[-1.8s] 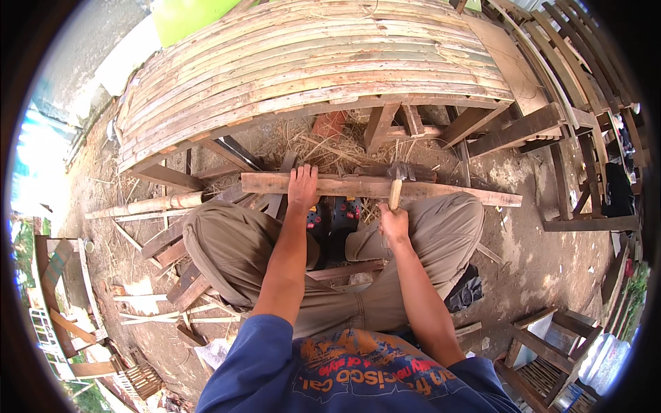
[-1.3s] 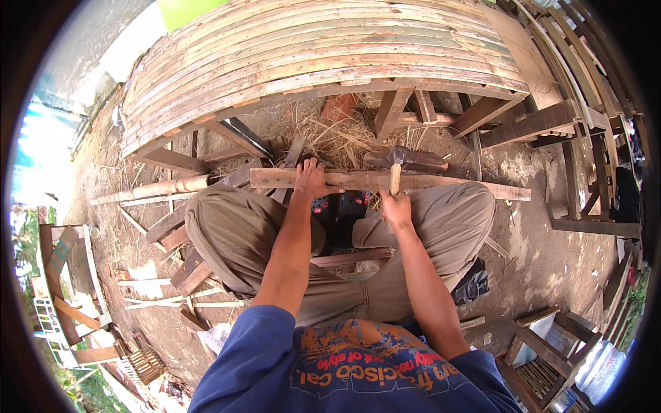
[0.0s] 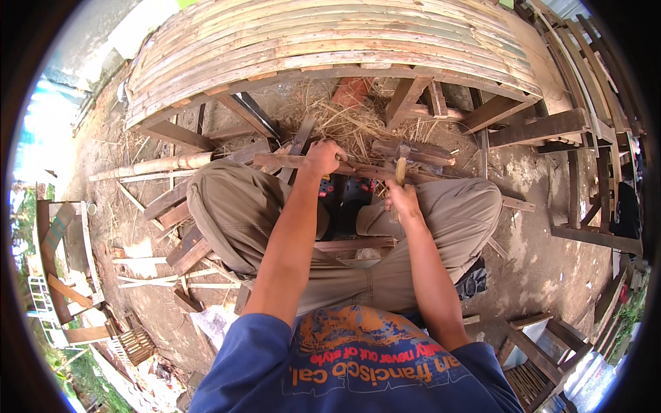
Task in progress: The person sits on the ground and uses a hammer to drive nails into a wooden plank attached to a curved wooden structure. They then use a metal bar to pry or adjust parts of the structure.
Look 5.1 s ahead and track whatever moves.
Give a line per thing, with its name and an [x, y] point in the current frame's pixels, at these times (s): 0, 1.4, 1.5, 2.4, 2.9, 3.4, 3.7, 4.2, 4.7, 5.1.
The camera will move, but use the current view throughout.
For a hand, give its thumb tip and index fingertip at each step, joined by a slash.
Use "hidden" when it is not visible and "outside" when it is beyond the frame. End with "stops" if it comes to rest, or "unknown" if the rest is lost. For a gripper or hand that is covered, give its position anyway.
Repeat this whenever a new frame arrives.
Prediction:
claw hammer with wooden handle: [400, 171] [430, 196] [430, 195] [449, 194] [451, 191] [454, 180] [455, 181] [455, 172] [465, 167] [445, 192]
long narrow wooden plank: [384, 174] [425, 180] [426, 180] [420, 183] [418, 183] [418, 182] [417, 184] [412, 187] stops
left hand: [344, 163]/[345, 157] [379, 178]/[372, 160] [382, 180]/[376, 158] [395, 182]/[400, 169] [398, 179]/[402, 173] [395, 185]/[400, 172] [396, 183]/[395, 177] [400, 193]/[393, 187] [395, 191]/[393, 184] [399, 187]/[393, 183]
right hand: [387, 179]/[389, 188] [418, 203]/[418, 211] [420, 202]/[418, 209] [450, 190]/[450, 192] [449, 180]/[447, 182] [459, 182]/[451, 184] [450, 185]/[463, 185] [450, 176]/[455, 179] [456, 167]/[460, 177] [442, 183]/[446, 187]

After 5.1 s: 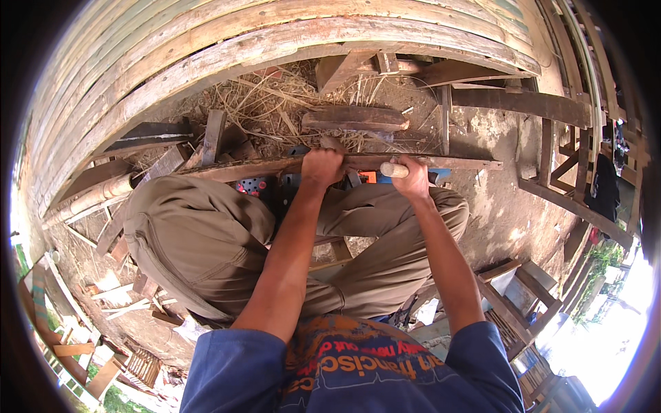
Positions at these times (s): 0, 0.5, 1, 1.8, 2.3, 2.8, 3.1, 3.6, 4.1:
claw hammer with wooden handle: [399, 169] [425, 164] [408, 167] [391, 166] [392, 165] [406, 166] [397, 174] [397, 170] [390, 172]
right hand: [394, 160]/[400, 163] [415, 148]/[415, 160] [355, 150]/[376, 162] [321, 138]/[335, 140] [332, 146]/[344, 144] [397, 163]/[401, 166] [343, 180]/[350, 181] [348, 148]/[349, 155] [331, 148]/[342, 150]

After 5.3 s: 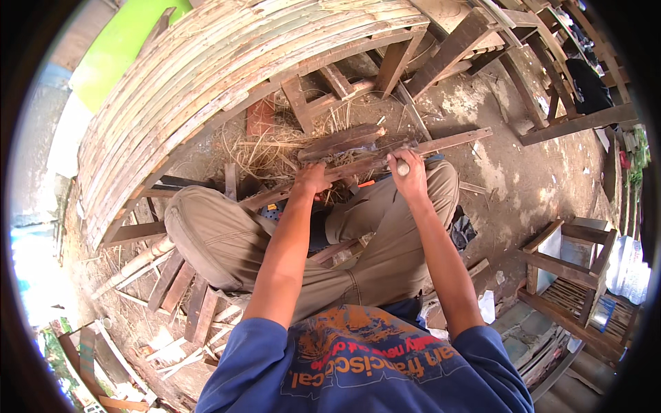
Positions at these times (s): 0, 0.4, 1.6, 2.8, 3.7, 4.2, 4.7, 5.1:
claw hammer with wooden handle: [402, 165] [393, 167] [301, 173] [283, 163] [299, 178] [353, 170] [337, 172] [328, 173]
long narrow wooden plank: [362, 165] [350, 170] [315, 180] [307, 179] [309, 178] [351, 165] stops
left hand: [328, 182]/[321, 165] [285, 182]/[271, 164] [280, 196]/[274, 178] [283, 199]/[278, 181] [284, 200]/[279, 180] [270, 172]/[265, 167] [268, 175]/[306, 154] [283, 171]/[307, 160]
right hand: [389, 154]/[395, 153] [389, 161]/[392, 155] [298, 180]/[299, 168] [271, 171]/[291, 171] [294, 172]/[304, 178] [423, 126]/[375, 146] [391, 144]/[365, 147] [342, 184]/[356, 162]

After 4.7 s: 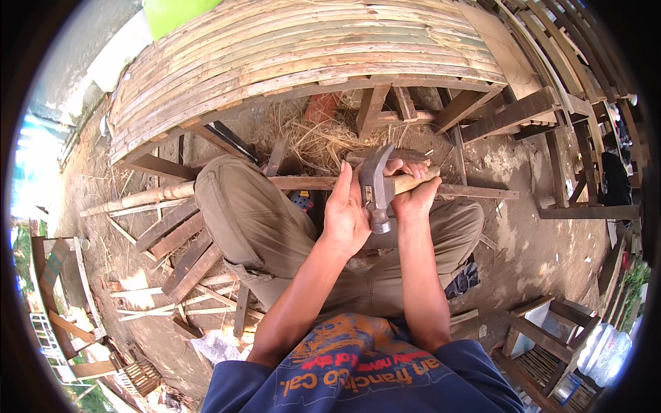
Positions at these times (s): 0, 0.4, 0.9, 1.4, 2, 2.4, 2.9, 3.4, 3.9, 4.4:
claw hammer with wooden handle: [397, 185] [389, 183] [375, 222] [378, 222] [366, 237] [367, 240] [369, 186] outside outside outside
left hand: [345, 163]/[383, 158] [362, 165]/[383, 163] [358, 185]/[373, 202] [363, 186]/[370, 192] [364, 182]/[351, 211] [366, 186]/[349, 214] [373, 119]/[371, 106] [315, 83]/[316, 88] [315, 88]/[314, 95] [327, 91]/[324, 94]
right hand: [442, 178]/[424, 172] [391, 198]/[408, 183] [383, 215]/[389, 208] [389, 216]/[394, 211] [372, 265]/[387, 261] [370, 268]/[387, 261] [358, 202]/[368, 202] outside/[399, 5] outside/[392, 2] outside/[407, 4]

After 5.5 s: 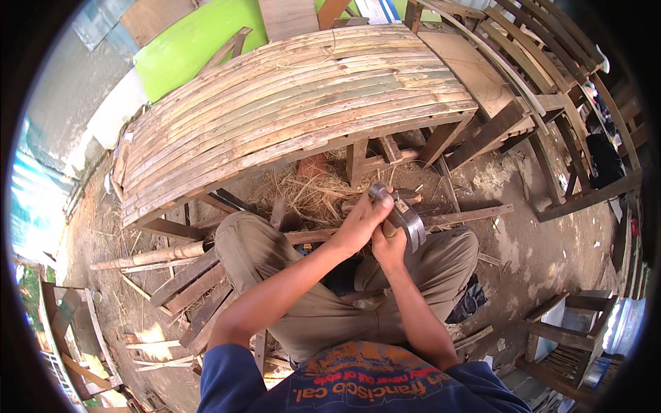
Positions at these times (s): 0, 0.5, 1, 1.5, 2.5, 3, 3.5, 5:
claw hammer with wooden handle: [393, 219] [403, 255] [381, 237] [307, 248] [238, 307] [250, 298] [256, 296] [253, 323]
machete with wooden handle: hidden hidden hidden [414, 272] [385, 255] [404, 268] [367, 238] [211, 293]
left hand: [385, 196]/[392, 190] [403, 275]/[418, 243] [392, 249]/[389, 237] [323, 244]/[318, 239] [237, 295]/[233, 279] [255, 293]/[245, 274] [272, 308]/[265, 291] [270, 335]/[260, 325]
right hand: [371, 220]/[373, 212] [369, 237]/[373, 222] [394, 258]/[397, 248] [470, 269]/[460, 275] [385, 258]/[391, 255] [408, 279]/[415, 284] [400, 263]/[393, 258] [276, 295]/[282, 294]

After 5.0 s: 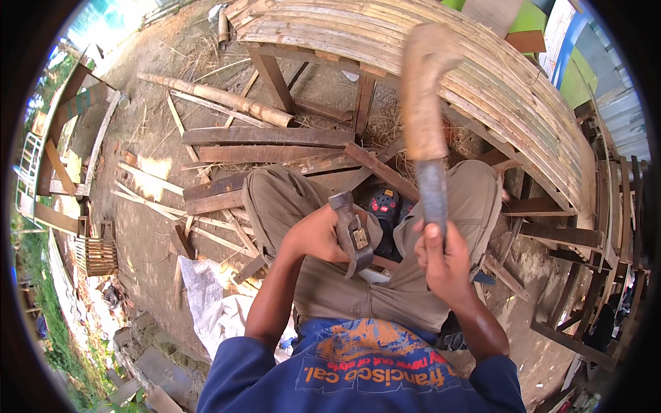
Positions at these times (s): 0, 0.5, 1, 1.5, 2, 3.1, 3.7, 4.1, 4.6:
claw hammer with wooden handle: [348, 233] [352, 236] [363, 237] [369, 242] [357, 214] [339, 203] [355, 216] [331, 202] [342, 201]
machete with wooden handle: [432, 181] [411, 170] [427, 171] [421, 176] [410, 168] [384, 166] [367, 149] [372, 182] [377, 145]
left hand: [358, 257]/[356, 241] [358, 256]/[367, 231] [367, 264]/[385, 231] [370, 270]/[394, 233] [365, 236]/[368, 210] [346, 224]/[345, 204] [362, 237]/[368, 209] [343, 221]/[337, 202] [358, 217]/[349, 197]
right hand: [431, 227]/[419, 228] [390, 232]/[390, 222] [386, 235]/[393, 221] [389, 236]/[389, 227] [411, 225]/[403, 214] [397, 216]/[392, 209] [375, 208]/[373, 200] [379, 231]/[379, 221] [367, 211]/[373, 196]

